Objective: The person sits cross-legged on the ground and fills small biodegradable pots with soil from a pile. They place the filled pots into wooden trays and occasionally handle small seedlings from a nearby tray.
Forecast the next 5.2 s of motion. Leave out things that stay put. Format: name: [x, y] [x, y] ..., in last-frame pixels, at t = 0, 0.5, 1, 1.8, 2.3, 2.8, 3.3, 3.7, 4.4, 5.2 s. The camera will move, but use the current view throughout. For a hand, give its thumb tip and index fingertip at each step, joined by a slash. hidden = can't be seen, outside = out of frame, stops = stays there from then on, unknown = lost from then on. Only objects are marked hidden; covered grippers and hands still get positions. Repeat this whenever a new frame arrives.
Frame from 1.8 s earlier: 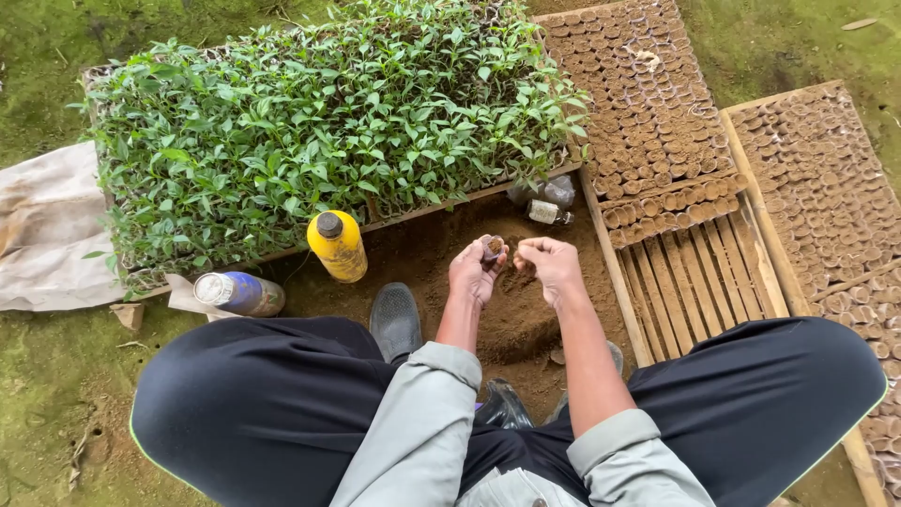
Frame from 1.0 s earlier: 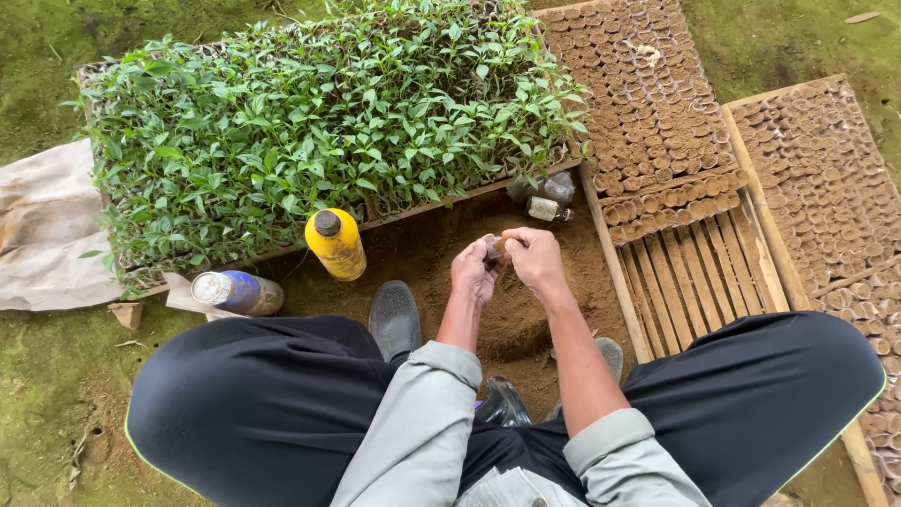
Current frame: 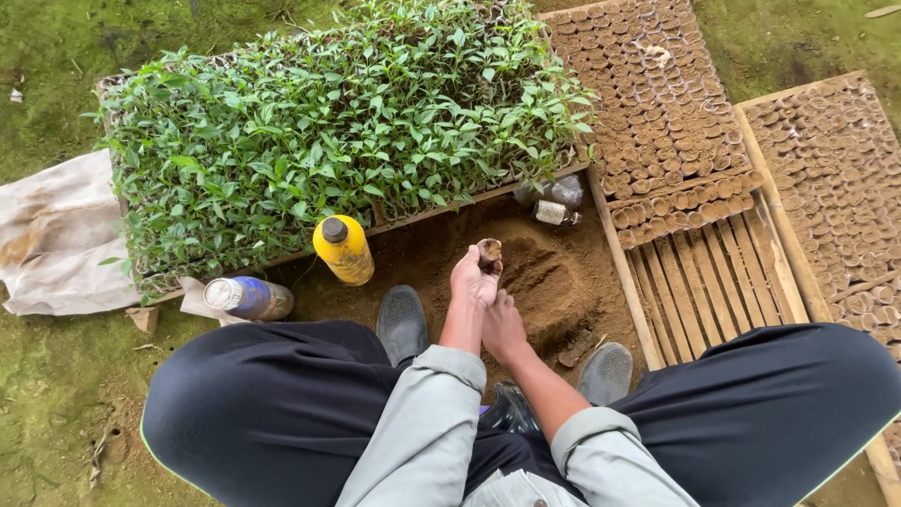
small soil-filled pot: [490, 253] [493, 256] [500, 260] [494, 257] [496, 255] [516, 251] [521, 251] [524, 254] [540, 259] [548, 275]
left hand: [469, 244]/[480, 242] [472, 245]/[486, 239] [482, 249]/[491, 244] [474, 248]/[486, 247] [477, 245]/[490, 243] [498, 243]/[507, 240] [508, 241]/[518, 237] [511, 243]/[518, 240] [535, 246]/[542, 241] [556, 251]/[560, 244]
right hand: [485, 318]/[489, 301] [509, 282]/[514, 273] [512, 258]/[508, 247] [495, 293]/[501, 291] [509, 301]/[503, 292] [525, 247]/[522, 237] [527, 245]/[533, 240] [528, 245]/[533, 244] [536, 252]/[540, 251] [544, 275]/[540, 268]

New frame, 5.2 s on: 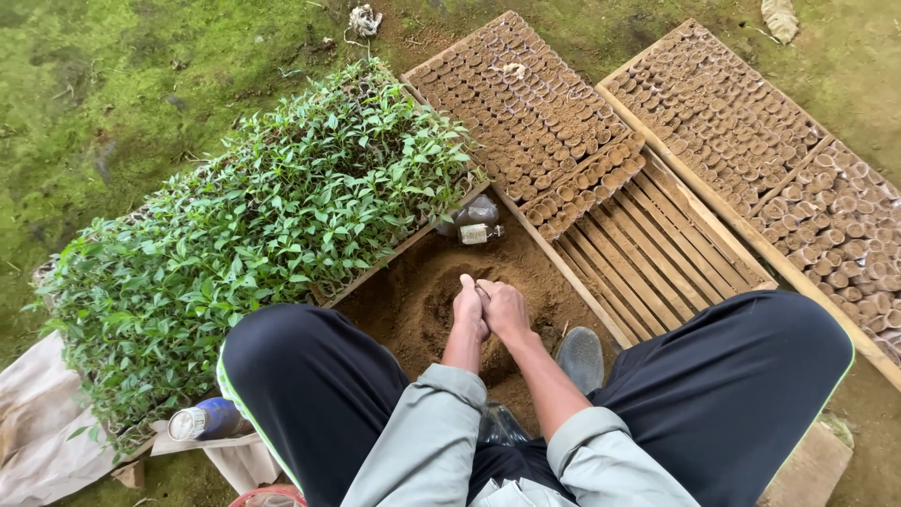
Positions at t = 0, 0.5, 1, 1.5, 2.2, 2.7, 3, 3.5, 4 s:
small soil-filled pot: [480, 290] [479, 294] [476, 294] [483, 280] [471, 282] [459, 290] [452, 294] [443, 290] [443, 288]
left hand: [476, 266]/[479, 259] [473, 269]/[475, 261] [474, 271]/[475, 261] [473, 275]/[473, 264] [458, 279]/[456, 267] [448, 289]/[447, 278] [438, 296]/[440, 284] [427, 291]/[428, 281] [425, 286]/[425, 276]
right hand: [475, 291]/[472, 287] [473, 297]/[473, 299] [474, 299]/[473, 298] [484, 275]/[486, 271] [470, 279]/[471, 274] [460, 283]/[460, 281] [467, 279]/[468, 280] [468, 338]/[467, 330] [458, 269]/[456, 264]

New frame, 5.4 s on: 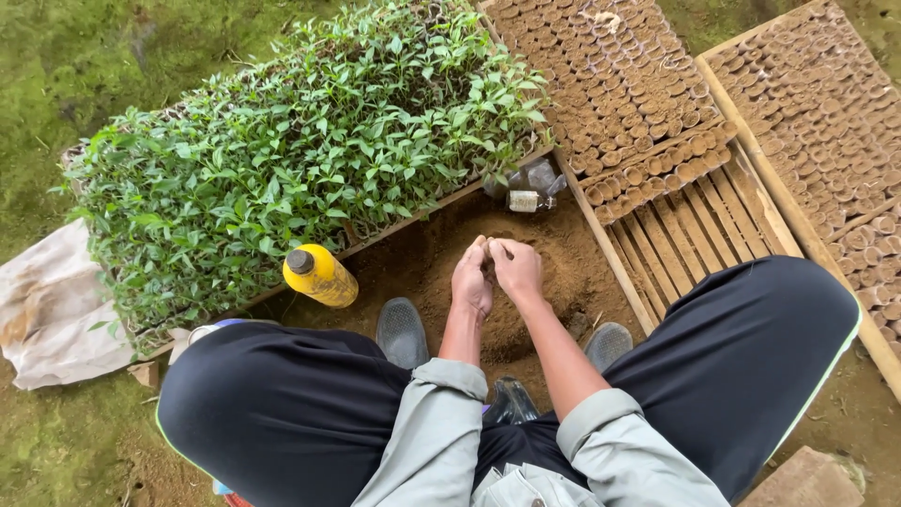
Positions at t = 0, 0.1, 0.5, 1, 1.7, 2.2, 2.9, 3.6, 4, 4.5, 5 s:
small soil-filled pot: [489, 249] [489, 253] [496, 261] [547, 242] [587, 251] [686, 205] [715, 162] [710, 165] [710, 164] [712, 149] [709, 151]
left hand: [478, 244]/[481, 235] [479, 243]/[483, 236] [485, 241]/[494, 241] [527, 240]/[515, 241] [565, 263]/[541, 222] [560, 265]/[540, 222] [566, 263]/[544, 224] stops
right hand: [490, 245]/[491, 243] [490, 248]/[489, 246] [493, 258]/[492, 248] [553, 242]/[556, 236] [593, 250]/[596, 247] [691, 207]/[689, 201] [718, 164]/[718, 161] [711, 162]/[711, 160] [710, 163]/[711, 162] [716, 144]/[720, 137] [712, 146]/[709, 147]

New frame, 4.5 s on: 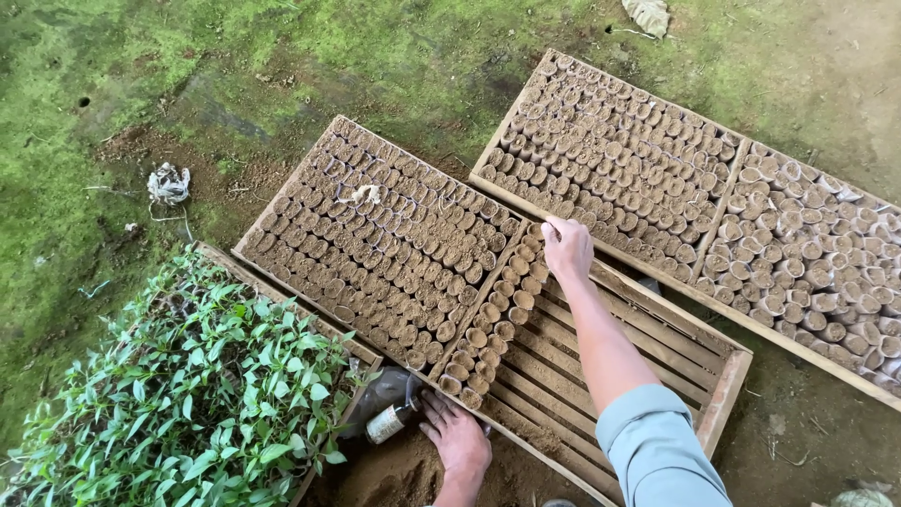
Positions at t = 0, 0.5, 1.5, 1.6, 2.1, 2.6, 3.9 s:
small clear plastic seedling bag: hidden hidden hidden hidden hidden [417, 400] [406, 501]
left hand: [485, 428]/[441, 393] [483, 426]/[439, 392] [420, 476]/[418, 470] [416, 480]/[419, 477] [401, 495]/outside [389, 499]/[400, 503] [389, 496]/[394, 497]
right hand: [548, 228]/[548, 217] [546, 230]/[545, 230] [454, 445]/[451, 438] [445, 449]/[442, 443] [414, 395]/[417, 371] [419, 405]/[420, 397] [421, 482]/[422, 474]

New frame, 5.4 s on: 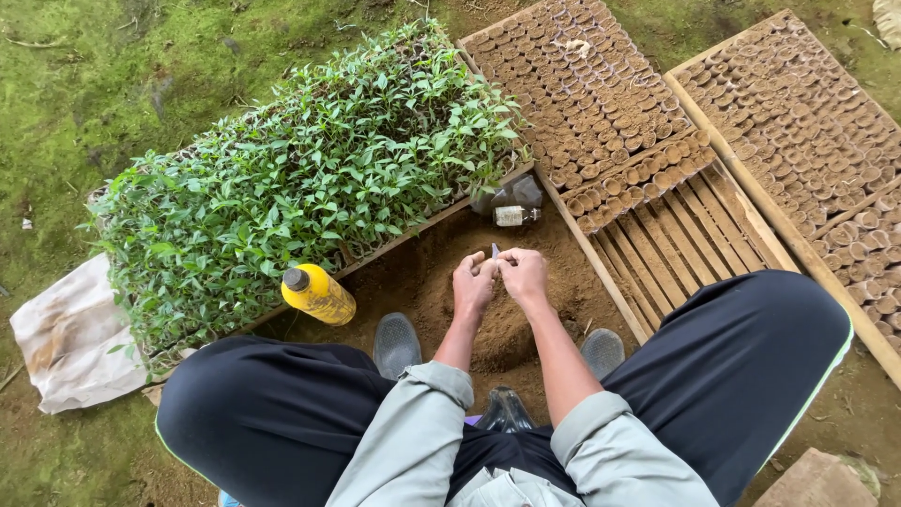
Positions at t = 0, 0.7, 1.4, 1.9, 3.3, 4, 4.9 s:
small clear plastic seedling bag: [494, 258] [484, 258] [442, 259] [439, 253] [457, 248] [465, 249] [457, 250]
flat brown soil scraper: hidden hidden [546, 333] [546, 333] [488, 286] hidden [496, 291]
left hand: [494, 265]/[483, 255] [477, 265]/[479, 265] [432, 269]/[437, 268] [431, 264]/[436, 263] [450, 259]/[455, 259] [458, 258]/[463, 258] [451, 260]/[456, 260]
right hand: [497, 266]/[494, 262] [491, 266]/[488, 263] [485, 281]/[491, 274] [547, 275]/[547, 273] [508, 278]/[509, 273] [541, 277]/[540, 271] [513, 282]/[513, 280]

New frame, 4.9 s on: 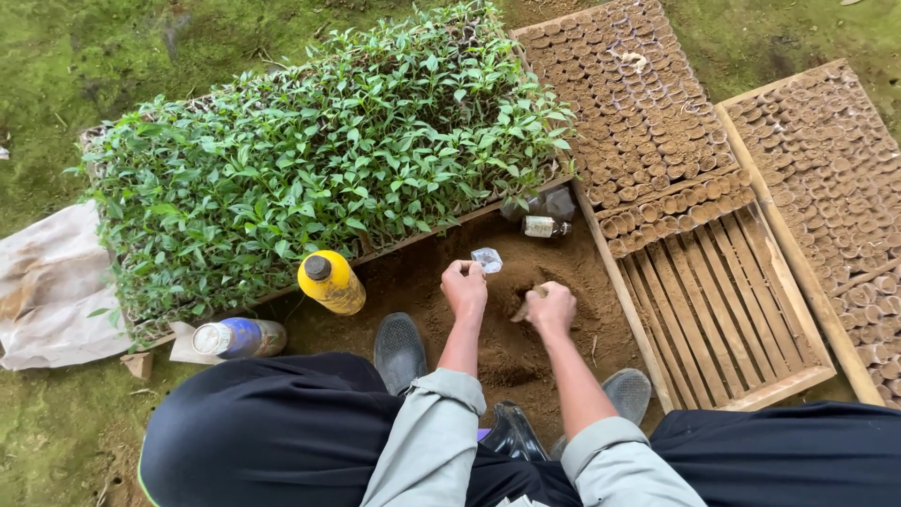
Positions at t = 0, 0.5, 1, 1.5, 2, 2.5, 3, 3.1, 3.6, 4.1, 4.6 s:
small clear plastic seedling bag: [486, 261] [480, 260] [473, 256] [473, 254] [473, 255] [468, 255] [470, 254] [470, 253] [471, 255] [474, 258] [478, 257]
flat brown soil scraper: [522, 311] [511, 352] [514, 382] [504, 339] [518, 308] [478, 362] [502, 362] [490, 336] [507, 333] [525, 330] [544, 327]
right hand: [532, 299]/[532, 296] [520, 331]/[529, 331] [524, 368]/[525, 370] [513, 337]/[512, 338] [531, 292]/[540, 289] [486, 345]/[491, 344] [521, 344]/[522, 351] [510, 322]/[507, 330] [567, 308]/[582, 297] [578, 294]/[588, 284] [546, 317]/[543, 307]

